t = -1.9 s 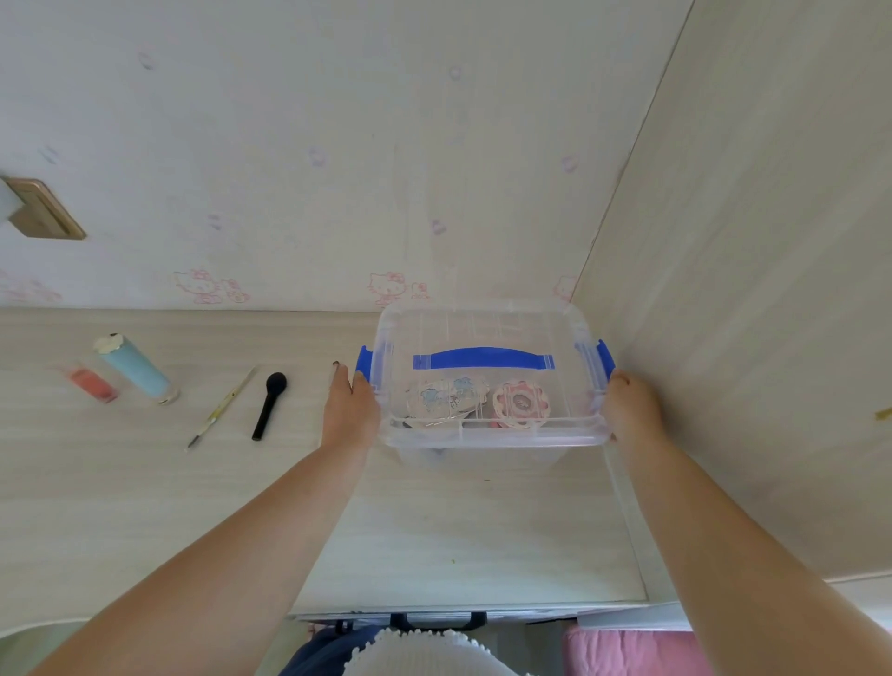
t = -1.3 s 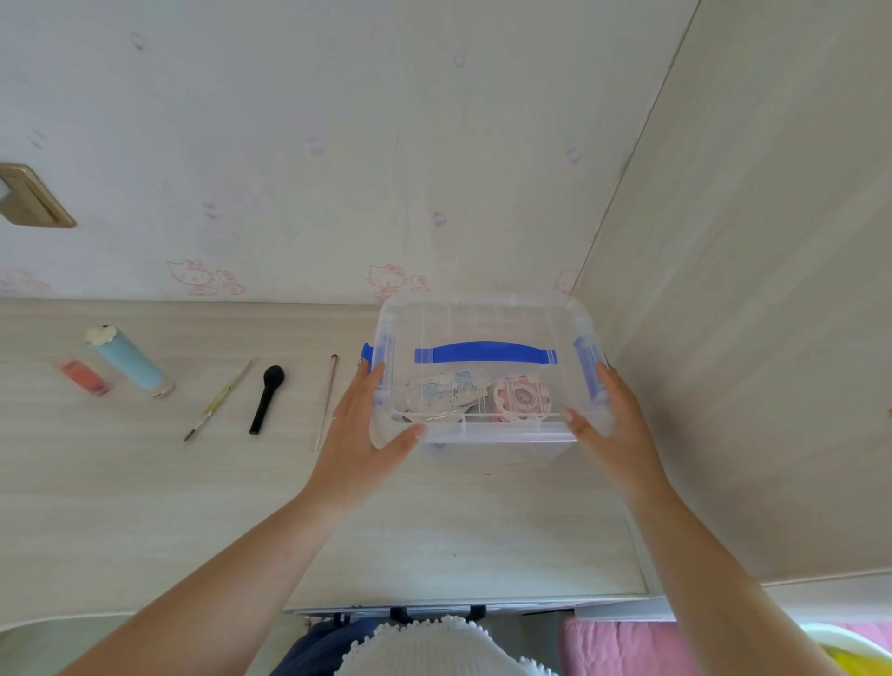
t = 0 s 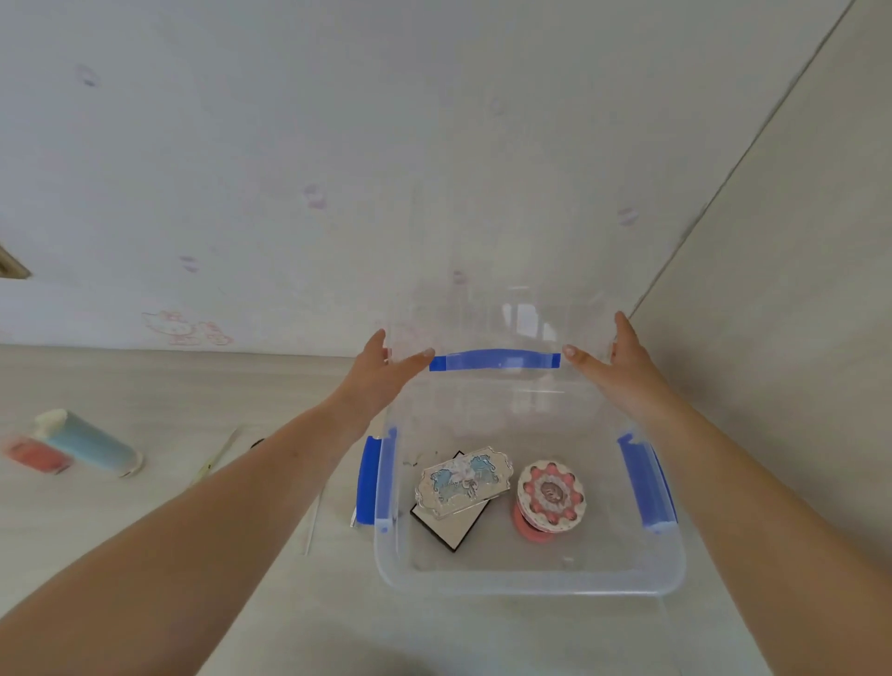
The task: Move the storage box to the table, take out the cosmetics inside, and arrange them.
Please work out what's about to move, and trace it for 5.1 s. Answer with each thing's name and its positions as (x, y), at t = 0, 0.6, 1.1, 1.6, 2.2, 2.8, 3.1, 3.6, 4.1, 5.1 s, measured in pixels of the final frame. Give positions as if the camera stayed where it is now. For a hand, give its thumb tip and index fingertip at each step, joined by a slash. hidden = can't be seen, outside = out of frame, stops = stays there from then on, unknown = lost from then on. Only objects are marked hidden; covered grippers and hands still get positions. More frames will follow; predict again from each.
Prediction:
ornate blue and silver makeup case: (464, 479) (464, 479) (464, 479) (486, 472) (489, 471) (481, 441) (424, 442) (175, 545) outside (3, 559)
round cake-shaped compact: (552, 495) (552, 495) (552, 495) (544, 497) (545, 496) (559, 489) (540, 474) (297, 522) (127, 600) (88, 568)
left hand: (434, 345)/(386, 327) (423, 351)/(398, 342) (499, 412)/(508, 384) (487, 508)/(470, 458) (480, 497)/(472, 441) (481, 463)/(470, 417) (451, 446)/(433, 399) (188, 545)/(194, 511) outside (7, 578)/(2, 543)
right hand: (565, 342)/(621, 309) (562, 353)/(603, 333) (536, 426)/(523, 408) (549, 522)/(518, 451) (543, 524)/(521, 448) (558, 488)/(544, 451) (535, 466)/(543, 432) (275, 517)/(290, 456) (104, 600)/(128, 577) (64, 573)/(83, 557)

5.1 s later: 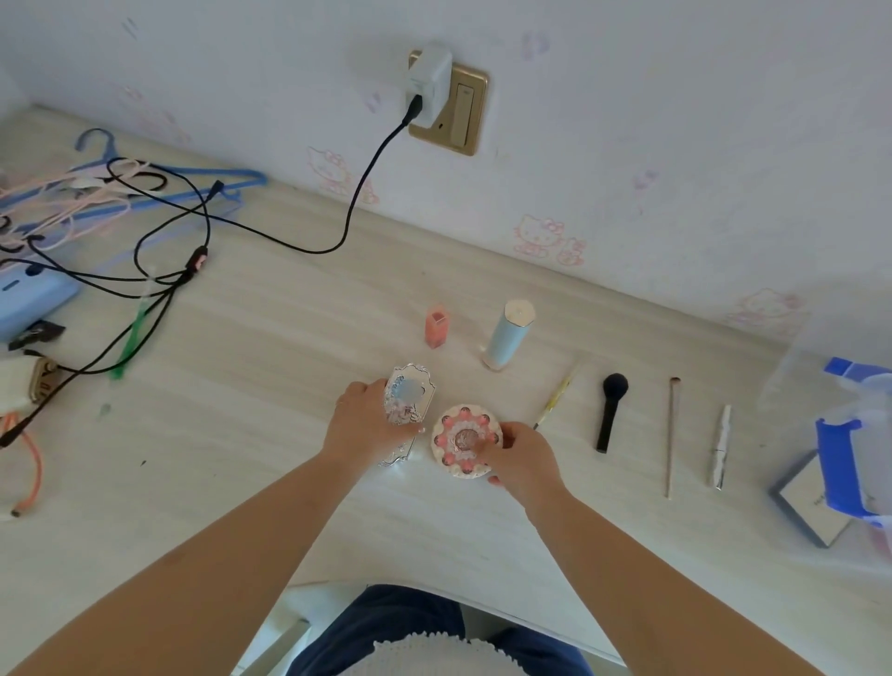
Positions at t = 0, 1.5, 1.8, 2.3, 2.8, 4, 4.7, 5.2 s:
cream palette with black border: (815, 499) (815, 499) (815, 499) (815, 499) (827, 506) (853, 499) outside (686, 434)
round pink blush compact: (882, 538) (882, 538) (882, 538) (882, 538) outside outside outside (807, 422)
left hand: (420, 429)/(397, 394) (576, 433)/(588, 407) (852, 493)/(860, 462) outside (871, 515)/(806, 447) (866, 498)/(836, 457) outside (721, 428)/(666, 403)
right hand: (475, 443)/(481, 433) (627, 432)/(629, 417) outside outside outside outside outside (821, 422)/(824, 409)

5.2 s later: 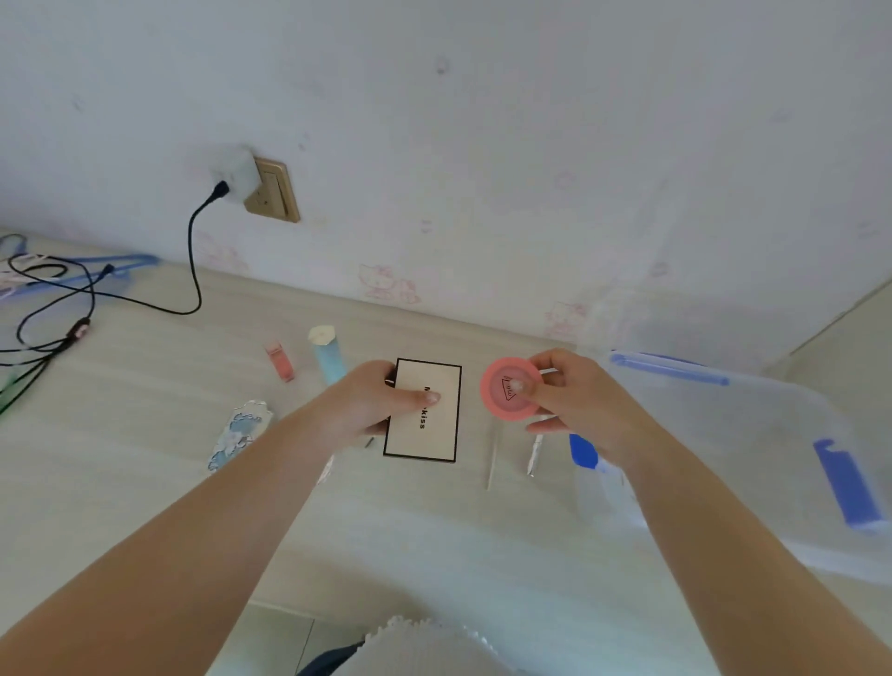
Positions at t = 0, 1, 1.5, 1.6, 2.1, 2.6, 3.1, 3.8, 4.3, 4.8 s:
clear lid with blue handle: (675, 362) (675, 362) (675, 362) (675, 362) (675, 362) (675, 362) (675, 362) (673, 365) (726, 327) (784, 413)
cream palette with black border: (424, 410) (383, 495) stops
round pink blush compact: (511, 387) (450, 498) stops
left hand: (445, 401)/(428, 393) (395, 494)/(375, 443) (401, 516)/(379, 434) (402, 515)/(379, 435) (404, 482)/(383, 420) (514, 408)/(520, 400) (624, 331)/(601, 313) (632, 341)/(588, 320) (660, 323)/(601, 278) (708, 502)/(664, 394)
right hand: (512, 385)/(516, 374) (454, 512)/(469, 483) (432, 516)/(465, 475) (432, 516)/(466, 473) (446, 498)/(474, 460) (531, 414)/(528, 405) (770, 329)/(773, 317) (756, 343)/(788, 336) (848, 325)/(890, 305) outside

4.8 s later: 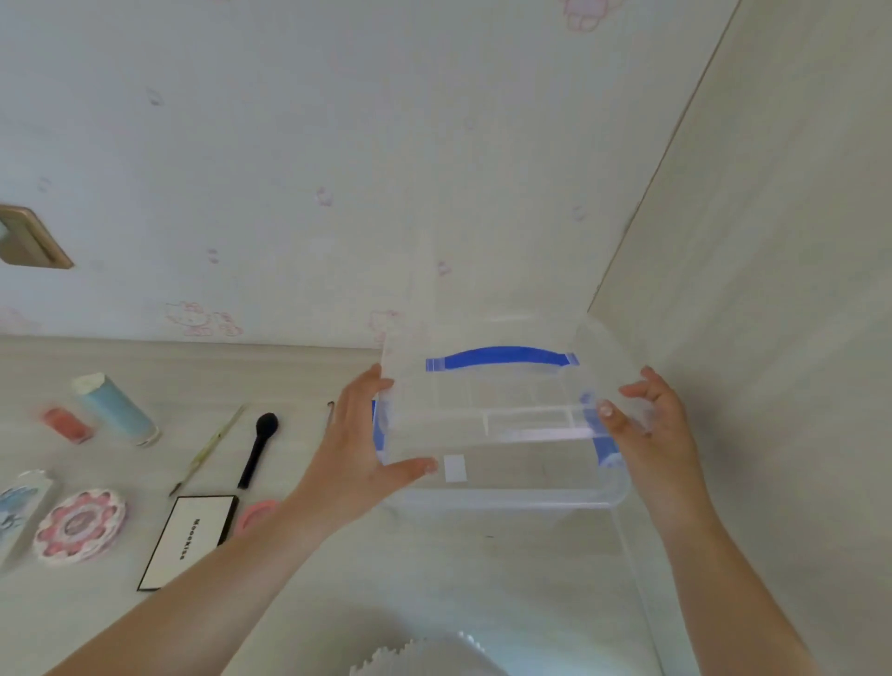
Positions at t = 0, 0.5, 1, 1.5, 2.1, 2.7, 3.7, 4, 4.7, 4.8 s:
clear lid with blue handle: (502, 374) (492, 420) (491, 420) (492, 418) (492, 420) (492, 401) hidden hidden hidden hidden
left hand: (438, 467)/(397, 376) (427, 517)/(394, 435) (405, 456)/(375, 405) (399, 437)/(382, 406) (390, 442)/(369, 408) (394, 415)/(379, 386) unknown
right hand: (588, 403)/(614, 391) (567, 476)/(583, 437) (595, 447)/(622, 414) (593, 439)/(623, 420) (600, 437)/(619, 414) (603, 420)/(617, 398) unknown

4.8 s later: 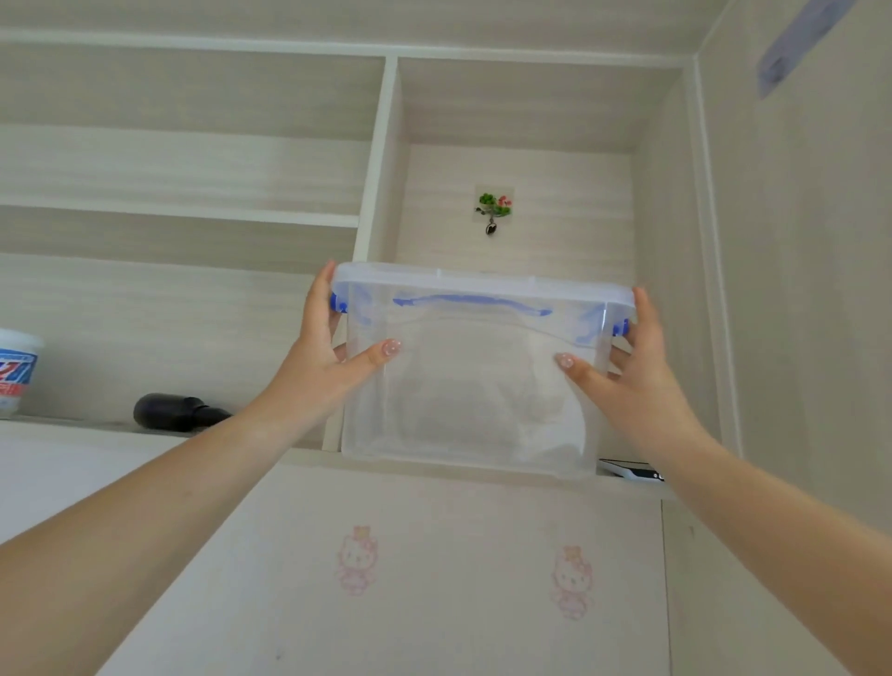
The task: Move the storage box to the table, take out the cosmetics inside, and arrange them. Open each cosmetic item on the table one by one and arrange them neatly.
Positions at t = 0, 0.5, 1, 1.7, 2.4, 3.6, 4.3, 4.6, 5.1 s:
clear plastic storage box: (478, 376) (473, 390) (467, 395) (468, 398) (468, 467) hidden hidden hidden hidden
clear lid with blue handle: (481, 287) (475, 317) (469, 332) (467, 335) hidden hidden hidden hidden hidden
left hand: (396, 341)/(336, 259) (401, 359)/(350, 313) (399, 392)/(374, 351) (402, 397)/(373, 363) outside outside outside outside outside
right hand: (559, 355)/(636, 279) (541, 365)/(607, 310) (523, 376)/(583, 333) (516, 385)/(581, 347) outside/(411, 648) outside outside outside outside

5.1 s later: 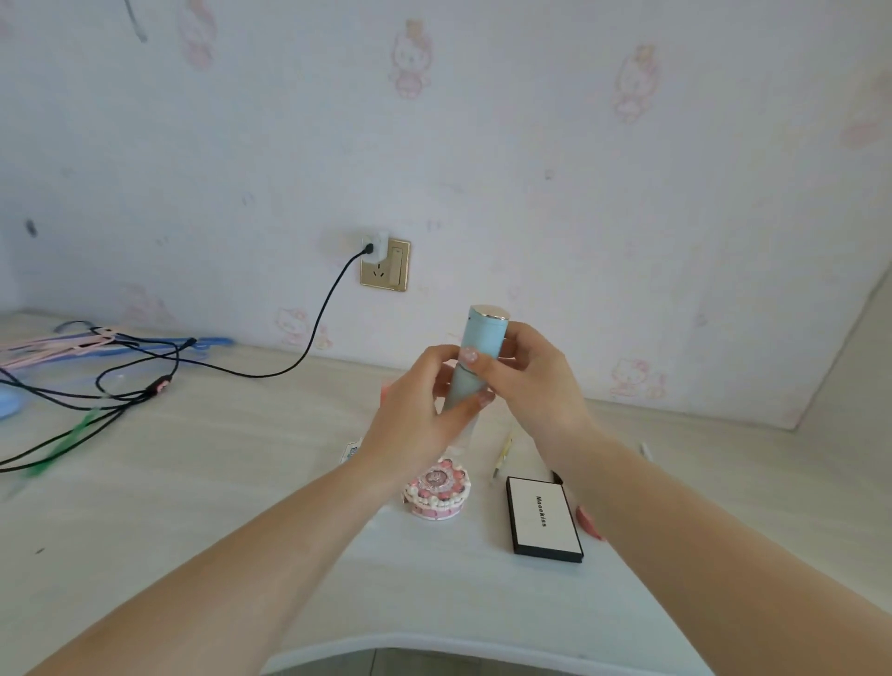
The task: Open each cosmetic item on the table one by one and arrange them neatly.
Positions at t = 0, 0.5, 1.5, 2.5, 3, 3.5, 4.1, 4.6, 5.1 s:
light blue pump bottle: (466, 393) (353, 353) (325, 376) stops
light blue bottle cap with gold top: (484, 333) (412, 289) (351, 394) (333, 386) stops
coral lip gloss tube: (389, 415) (389, 415) (389, 415) (380, 399) (409, 396) (417, 401) (410, 402) (376, 408) (365, 411)
coral lip gloss cap with applicator: (391, 390) (391, 390) hidden (395, 374) (432, 383) (442, 393) (437, 393) (420, 388) (425, 390)
left hand: (493, 390)/(475, 356) (372, 363)/(352, 344) (340, 377)/(321, 362) (375, 405)/(371, 377) (411, 407)/(415, 380) (415, 411)/(423, 386) (409, 412)/(415, 387) (370, 416)/(381, 393) (359, 420)/(368, 398)
right hand: (463, 350)/(476, 327) (409, 303)/(419, 282) (355, 399)/(353, 382) (385, 375)/(383, 366) (428, 360)/(435, 402) (418, 381)/(431, 386) (419, 363)/(429, 376) (419, 396)/(404, 376) (424, 400)/(410, 381)

